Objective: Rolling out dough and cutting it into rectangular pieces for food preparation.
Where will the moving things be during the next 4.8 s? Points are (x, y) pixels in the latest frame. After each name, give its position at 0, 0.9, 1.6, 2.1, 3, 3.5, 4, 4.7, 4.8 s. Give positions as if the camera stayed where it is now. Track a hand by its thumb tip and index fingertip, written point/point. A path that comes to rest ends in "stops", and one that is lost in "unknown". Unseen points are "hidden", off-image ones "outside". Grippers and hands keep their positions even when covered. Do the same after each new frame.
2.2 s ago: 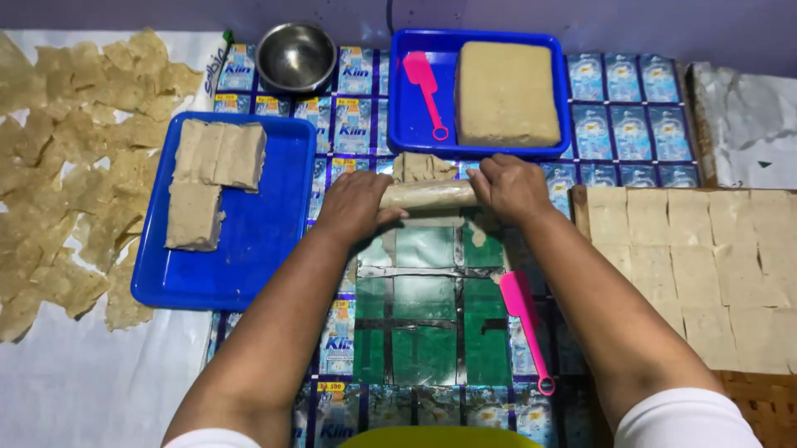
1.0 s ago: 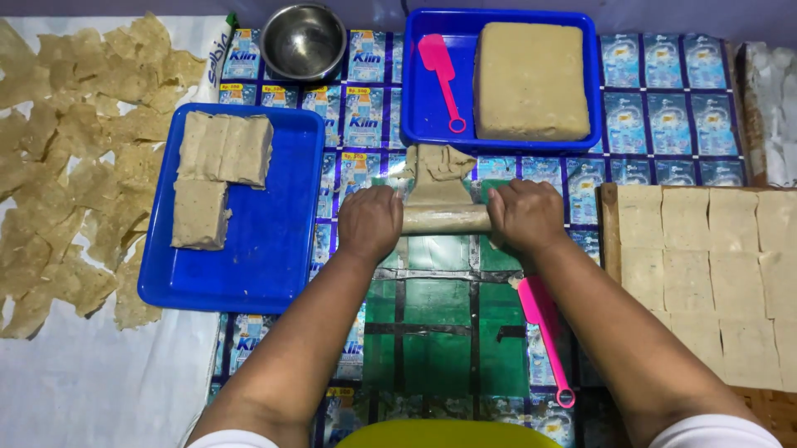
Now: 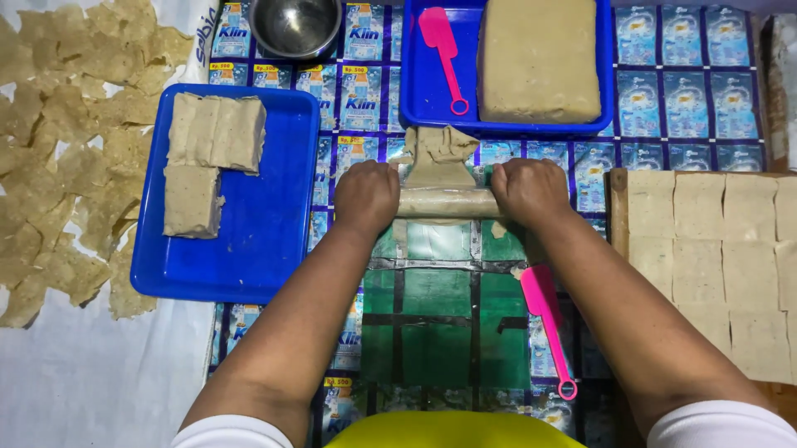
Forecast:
wooden rolling pin: (447, 203) (434, 225) (452, 277) (460, 342) (453, 347) (428, 252) (425, 231) (424, 233) (422, 238)
rolled sheet of dough: (440, 168) (431, 184) (435, 209) (435, 209) (428, 209) (429, 205) (427, 184) stops
small dough scrap: (498, 229) (498, 229) (498, 229) (494, 230) (442, 255) hidden hidden hidden hidden
left hand: (394, 163)/(387, 178) (387, 218)/(379, 187) (394, 297)/(395, 267) (395, 343)/(405, 317) (396, 348)/(404, 323) (393, 270)/(389, 235) (389, 219)/(377, 188) (385, 218)/(376, 189) (384, 226)/(374, 196)
right hand: (496, 167)/(507, 182) (475, 221)/(490, 180) (512, 255)/(510, 233) (506, 223)/(505, 211) (447, 259)/(443, 259) (463, 240)/(479, 232) (465, 199)/(475, 162) (459, 209)/(488, 171) (458, 213)/(486, 174)

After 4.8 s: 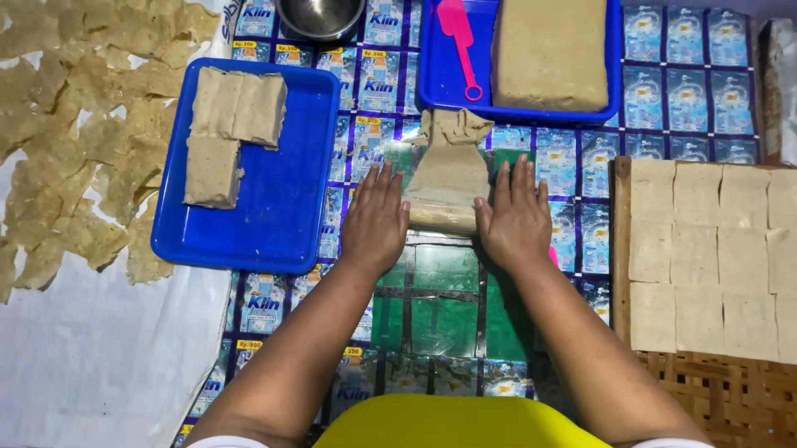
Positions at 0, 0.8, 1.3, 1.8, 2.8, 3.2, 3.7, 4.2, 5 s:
wooden rolling pin: (442, 218) (439, 213) (441, 230) (455, 189) (440, 236) (448, 185) (444, 253) (451, 323) (448, 323)
pink plastic spatula: (553, 258) (553, 258) (553, 258) (553, 258) (553, 258) (553, 258) (553, 258) (553, 310) (583, 205)
rolled sheet of dough: (450, 168) (445, 174) (450, 178) (452, 193) (447, 191) (448, 193) (454, 199) stops
left hand: (407, 203)/(398, 173) (397, 194)/(390, 171) (406, 223)/(390, 190) (407, 139)/(387, 100) (407, 230)/(388, 192) (406, 136)/(387, 98) (408, 261)/(400, 226) (411, 320)/(421, 294) (410, 325)/(416, 290)
right hand: (479, 196)/(509, 160) (477, 187)/(496, 149) (477, 216)/(500, 176) (490, 123)/(516, 79) (476, 226)/(507, 185) (480, 128)/(502, 83) (471, 275)/(494, 232) (549, 318)/(567, 296) (544, 213)/(547, 209)

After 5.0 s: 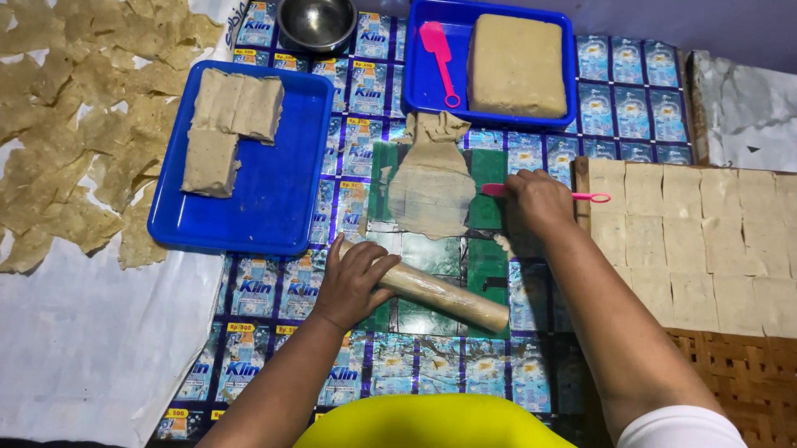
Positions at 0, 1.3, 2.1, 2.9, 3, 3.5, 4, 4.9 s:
wooden rolling pin: (426, 289) (423, 290) (428, 294) (426, 295) (426, 294) (423, 306) (415, 324) (405, 323)
pink plastic spatula: (542, 194) (458, 178) (538, 228) (467, 224) (452, 223) (493, 277) (469, 296) (459, 234)
left hand: (390, 294)/(397, 257) (393, 297)/(396, 260) (394, 298)/(397, 263) (394, 301)/(398, 265) (394, 302)/(398, 267) (403, 315)/(396, 273) (407, 310)/(393, 281) (390, 288)/(387, 280)
right hand: (509, 193)/(511, 190) (427, 192)/(438, 183) (501, 243)/(511, 228) (445, 230)/(448, 227) (429, 232)/(436, 227) (490, 242)/(505, 248) (467, 262)/(479, 263) (464, 209)/(476, 212)

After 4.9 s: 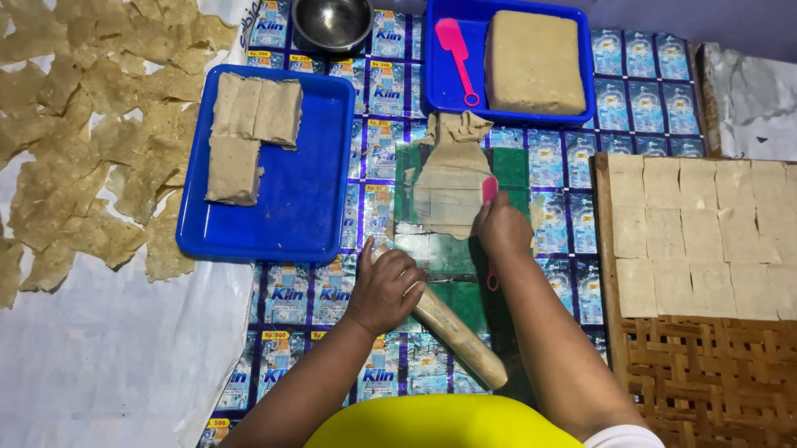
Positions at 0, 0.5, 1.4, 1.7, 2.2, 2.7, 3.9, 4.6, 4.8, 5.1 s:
wooden rolling pin: (440, 319) (422, 337) (415, 324) (420, 333) (425, 338) (432, 339) (433, 347) (457, 328) stops
pink plastic spatula: (491, 229) (446, 280) (444, 223) (532, 242) (540, 203) (528, 203) (432, 272) (505, 239) (512, 238) (476, 242)
rectangular piece of thin dough: hidden hidden hidden hidden hidden hidden (460, 209) (469, 208) (462, 208) (431, 215)
left hand: (423, 284)/(420, 277) (412, 287)/(408, 289) (411, 288)/(406, 286) (410, 288)/(407, 287) (403, 284)/(401, 281) (403, 282)/(401, 280) (406, 288)/(406, 282) (448, 210)/(456, 207) (438, 191)/(451, 199) (415, 179)/(450, 198)
right hand: (487, 205)/(498, 208) (441, 250)/(452, 250) (438, 197)/(450, 198) (531, 245)/(518, 218) (522, 194)/(513, 185) (514, 195)/(515, 206) (434, 281)/(434, 272) (498, 228)/(500, 237) (505, 228)/(504, 237) (468, 248)/(471, 245)

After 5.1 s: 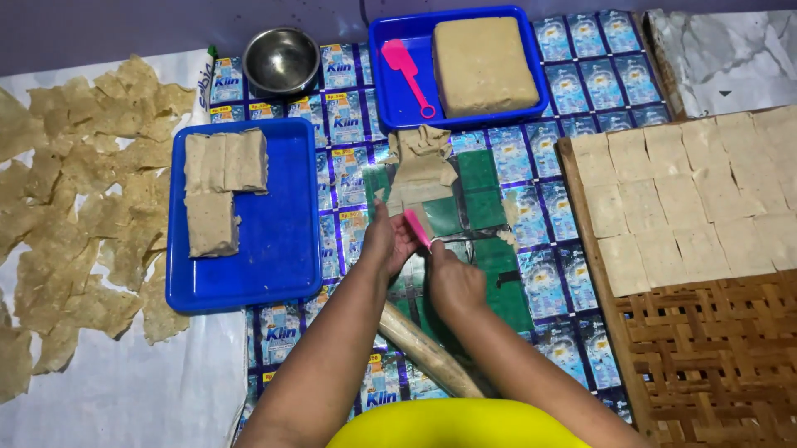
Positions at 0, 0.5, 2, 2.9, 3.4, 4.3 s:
pink plastic spatula: (436, 255) (475, 257) (494, 289) stops
rectangular piece of thin dough: (401, 231) (391, 221) (638, 328) (631, 335) (613, 263) (613, 263)
woven bamboo tray: (704, 284) (704, 284) (704, 284) (704, 284) (704, 284) (741, 358)
left hand: (377, 200)/(418, 211) (350, 184)/(392, 205) (544, 327)/(556, 342) (559, 320)/(571, 341) (538, 300)/(551, 324) (519, 299)/(528, 320)
right hand: (437, 260)/(440, 256) (465, 259)/(481, 250) (685, 353)/(651, 329) (674, 355)/(644, 337) (708, 355)/(699, 351) outside

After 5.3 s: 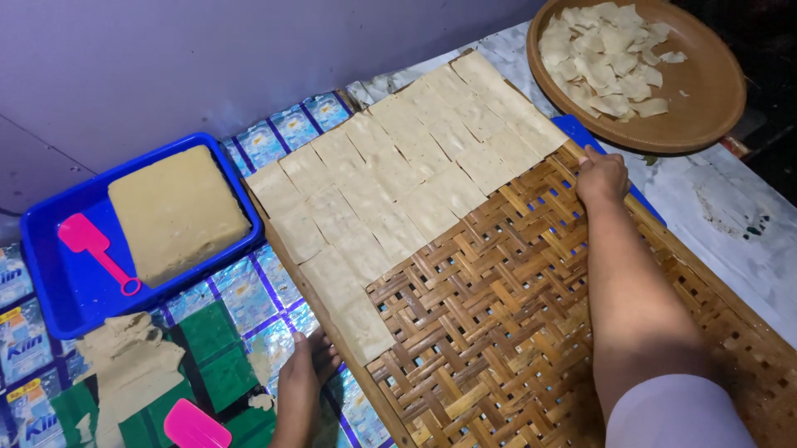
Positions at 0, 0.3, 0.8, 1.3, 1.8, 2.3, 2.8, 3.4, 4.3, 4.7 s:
wooden rolling pin: outside outside outside outside outside (34, 324) (66, 335) (79, 356) (104, 380) outside
pink plastic spatula: (199, 429) (199, 429) (244, 387) (378, 291) (392, 284) stops
rolled sheet of dough: (130, 371) (130, 371) (130, 371) (130, 371) (130, 371) (143, 317) (152, 309) (160, 316) (162, 321) (160, 354)
woven bamboo tray: (492, 292) (485, 240) stops
left hand: (295, 335)/(327, 333) (299, 366)/(318, 351) outside outside (90, 406)/(48, 374) (63, 312)/(62, 318) (80, 324)/(82, 328) (98, 342)/(100, 345) (108, 367)/(93, 340) (115, 438)/(99, 414)
right hand: (582, 159)/(585, 147) (560, 181)/(559, 168) (228, 447)/(239, 417) (332, 347)/(339, 330) (158, 353)/(179, 312) (147, 266)/(162, 265) (177, 281)/(195, 282) (188, 296)/(204, 299) (194, 316)/(181, 279) (215, 378)/(214, 333)

